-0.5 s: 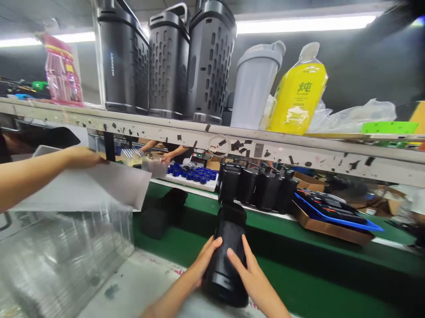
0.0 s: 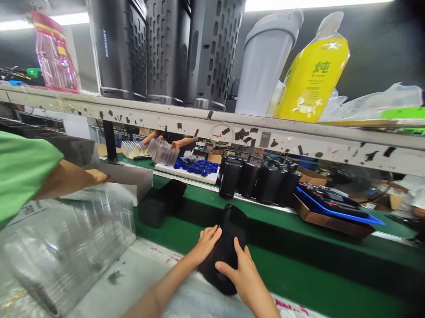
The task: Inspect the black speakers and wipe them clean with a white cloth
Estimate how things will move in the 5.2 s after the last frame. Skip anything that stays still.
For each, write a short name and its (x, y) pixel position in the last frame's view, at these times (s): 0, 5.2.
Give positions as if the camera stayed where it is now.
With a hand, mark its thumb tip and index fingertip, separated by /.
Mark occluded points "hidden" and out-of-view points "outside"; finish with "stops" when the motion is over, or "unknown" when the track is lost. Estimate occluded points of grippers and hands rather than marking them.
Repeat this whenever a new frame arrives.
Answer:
left hand: (221, 230)/(221, 226) (174, 198)/(189, 194)

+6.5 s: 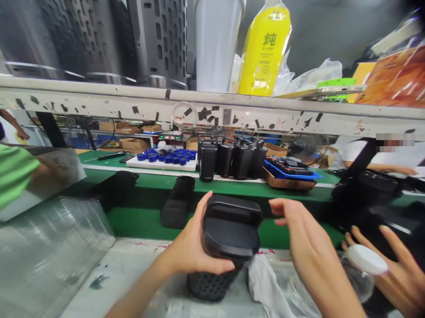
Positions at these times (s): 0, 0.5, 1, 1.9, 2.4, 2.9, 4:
black speaker with handle: (222, 249) (219, 247) (219, 248) (213, 242) (210, 243) (204, 238) (211, 235)
white cloth: (267, 286) hidden hidden (278, 230) (255, 266) (251, 266) (231, 202)
left hand: (236, 267)/(212, 193) (227, 260)/(212, 195) (230, 264)/(214, 198) (217, 253)/(210, 197) (216, 246)/(208, 194) (207, 219)/(197, 187) (221, 224)/(207, 201)

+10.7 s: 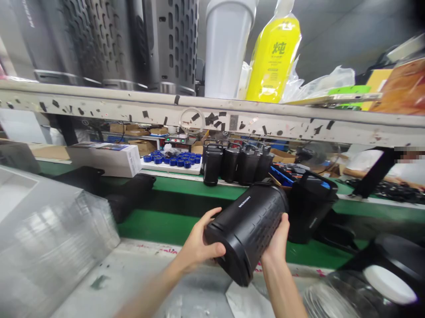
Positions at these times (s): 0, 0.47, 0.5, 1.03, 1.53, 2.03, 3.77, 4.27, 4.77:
black speaker with handle: (247, 230) (252, 225) (252, 224) (267, 238) (253, 232) (228, 228) (226, 212) hidden hidden
black speaker with handle: (308, 208) (308, 208) (308, 208) (308, 208) (308, 208) (308, 208) hidden hidden (197, 238)
left hand: (221, 241)/(220, 207) (222, 235)/(228, 216) (228, 244)/(228, 215) (240, 277)/(230, 215) (241, 278)/(229, 211) (221, 224)/(222, 216) unknown

